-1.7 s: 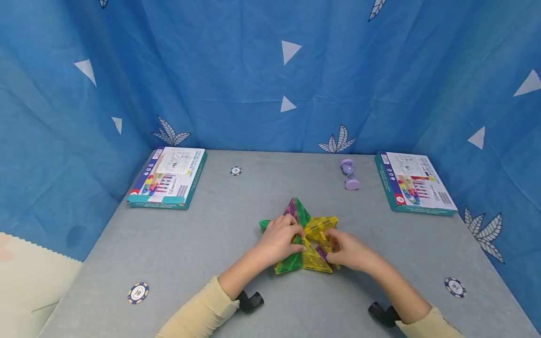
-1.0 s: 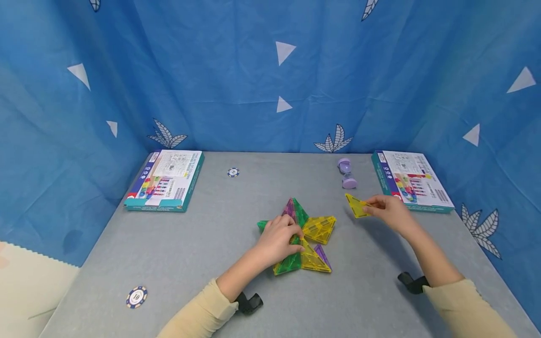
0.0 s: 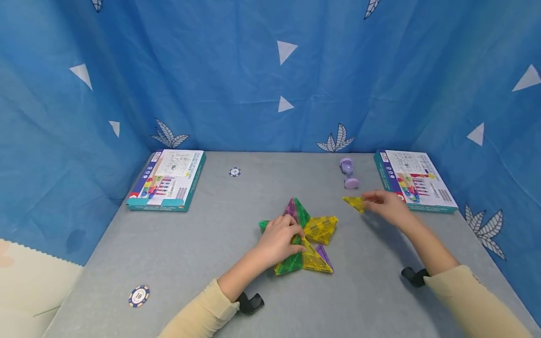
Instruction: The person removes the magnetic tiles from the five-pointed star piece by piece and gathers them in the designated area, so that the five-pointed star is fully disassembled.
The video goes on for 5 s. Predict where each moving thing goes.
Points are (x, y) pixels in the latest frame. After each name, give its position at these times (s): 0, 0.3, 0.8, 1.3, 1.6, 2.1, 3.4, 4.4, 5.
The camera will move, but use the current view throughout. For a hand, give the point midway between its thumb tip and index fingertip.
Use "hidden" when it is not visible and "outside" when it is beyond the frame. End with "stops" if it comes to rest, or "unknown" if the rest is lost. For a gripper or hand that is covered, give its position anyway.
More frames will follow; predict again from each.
purple triangular magnetic tile: (323, 253) (323, 253) (323, 253) (341, 265) (361, 238) (325, 192) (317, 193) stops
yellow triangular magnetic tile: (314, 260) (314, 260) (314, 260) (314, 260) (314, 260) (314, 260) (314, 260) (328, 255) (297, 181)
right hand: (363, 202) (340, 248) (328, 265) (349, 268) (368, 241) (332, 191) (332, 233) (340, 260) (306, 175)

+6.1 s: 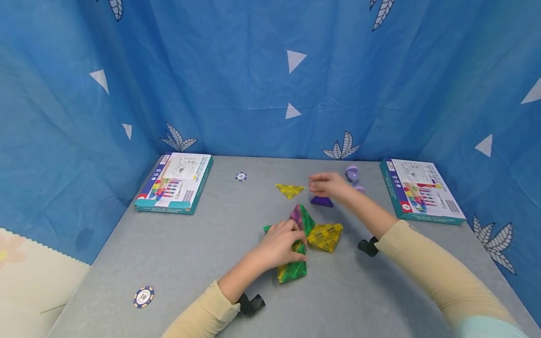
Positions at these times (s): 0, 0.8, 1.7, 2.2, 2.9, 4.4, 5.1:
green triangular magnetic tile: (295, 271) (294, 271) (299, 268) (339, 245) (379, 233) stops
yellow triangular magnetic tile: hidden (282, 269) (282, 269) (284, 262) stops
left hand: (307, 257) (305, 258) (300, 259) (299, 258) (299, 258) (298, 256) (289, 259)
right hand: (311, 183) (304, 267) (304, 268) (344, 247) (391, 232) (296, 271) (304, 271)

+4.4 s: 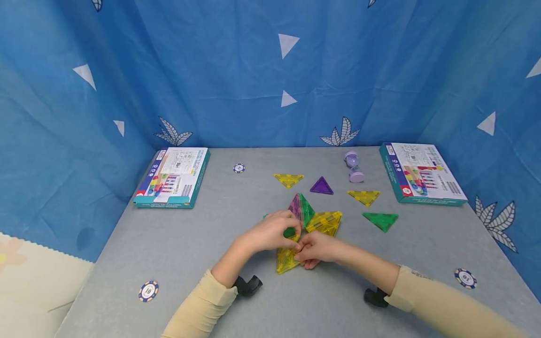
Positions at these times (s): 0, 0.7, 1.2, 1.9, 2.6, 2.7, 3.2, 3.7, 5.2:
yellow triangular magnetic tile: (285, 253) (287, 251) (255, 187) (251, 185) stops
yellow equilateral magnetic tile: (289, 263) (296, 261) (296, 259) (295, 260) (295, 259) (295, 259) (296, 259) (342, 194) hidden
left hand: (298, 246) (289, 250) (243, 180) (240, 179) (285, 214) (290, 227) (290, 235) (289, 231) (287, 230)
right hand: (296, 261) (304, 260) (304, 261) (303, 261) (303, 260) (304, 260) (304, 260) (348, 196) (322, 207)

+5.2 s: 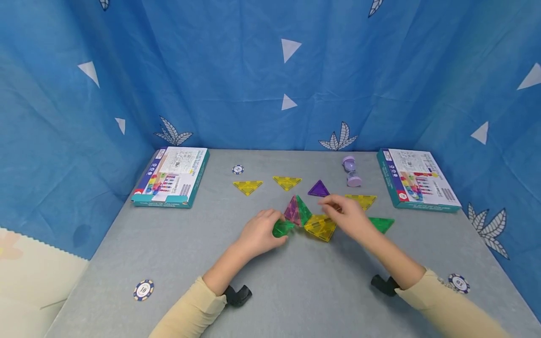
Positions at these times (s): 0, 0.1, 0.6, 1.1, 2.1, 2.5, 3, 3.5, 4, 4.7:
green triangular magnetic tile: (284, 228) (284, 228) (283, 231) (283, 243) (270, 199) (261, 204) (265, 206) stops
green triangular magnetic tile: hidden hidden hidden (274, 241) (276, 246) (277, 246) (278, 245) (278, 242) (275, 234) (230, 195)
left hand: (285, 232) (285, 232) (288, 233) (281, 247) (282, 251) (282, 252) (282, 251) (283, 247) (277, 235) (226, 192)
right hand: (321, 209) (304, 228) (289, 245) (291, 251) (276, 195) (268, 200) (279, 210) (293, 251) (284, 251) (288, 252)

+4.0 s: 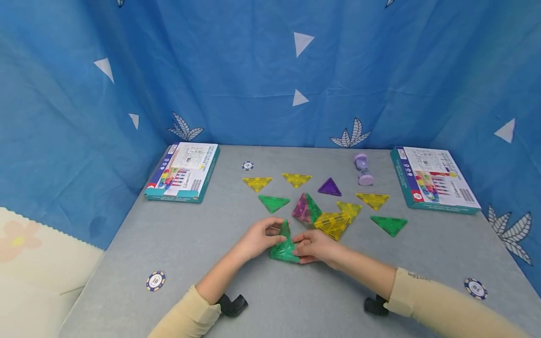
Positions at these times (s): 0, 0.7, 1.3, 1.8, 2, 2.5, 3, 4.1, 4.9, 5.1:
green triangular magnetic tile: (284, 232) (239, 192) (227, 183) stops
green equilateral magnetic tile: (286, 253) (291, 249) (291, 250) (291, 251) (292, 252) (302, 257) (322, 206) (311, 217) stops
yellow triangular magnetic tile: (332, 229) (332, 229) (332, 229) (332, 229) (332, 229) (333, 226) (322, 244) (315, 257) (306, 246) (312, 242)
yellow triangular magnetic tile: (330, 218) (330, 218) (330, 218) (330, 218) (330, 218) (331, 219) (321, 232) (315, 244) hidden hidden
purple and green magnetic tile pyramid: (306, 209) (306, 209) (306, 209) (306, 209) (308, 217) (310, 210) (297, 226) (293, 247) hidden hidden
left hand: (286, 233) (235, 189) (219, 177) (291, 202) (312, 221) (320, 224) (308, 237) (302, 250) (295, 258) (295, 257)
right hand: (292, 249) (297, 250) (296, 250) (296, 250) (296, 251) (306, 254) (325, 205) (319, 231) (308, 254) (318, 247)

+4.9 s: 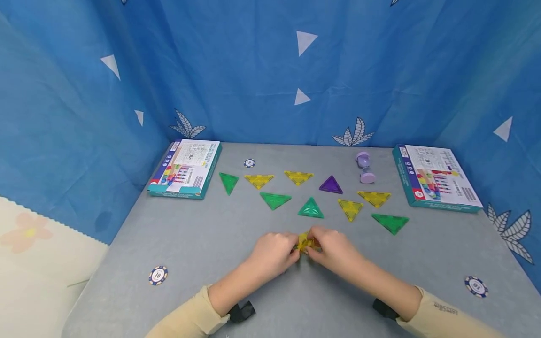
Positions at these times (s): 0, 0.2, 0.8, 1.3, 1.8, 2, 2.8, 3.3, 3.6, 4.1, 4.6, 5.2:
yellow triangular magnetic tile: (306, 242) (312, 238) (309, 218) (254, 202) (240, 202) stops
yellow equilateral magnetic tile: hidden (311, 250) (312, 255) (311, 257) (308, 258) (307, 257) (306, 253) (311, 252) (352, 241) (369, 241) stops
yellow triangular magnetic tile: hidden hidden (306, 243) (307, 246) (302, 251) (305, 247) (304, 246) (303, 243) (300, 245) (300, 246) (302, 246) (294, 256)
left hand: (295, 254) (295, 254) (296, 260) (295, 265) (295, 264) (295, 263) (294, 262) (291, 255) (291, 252) (292, 253) (293, 255) (280, 262)
right hand: (308, 250) (318, 244) (317, 217) (262, 197) (247, 201) (260, 194) (321, 246) (319, 243) (354, 232) (369, 230) (319, 239) (299, 261)

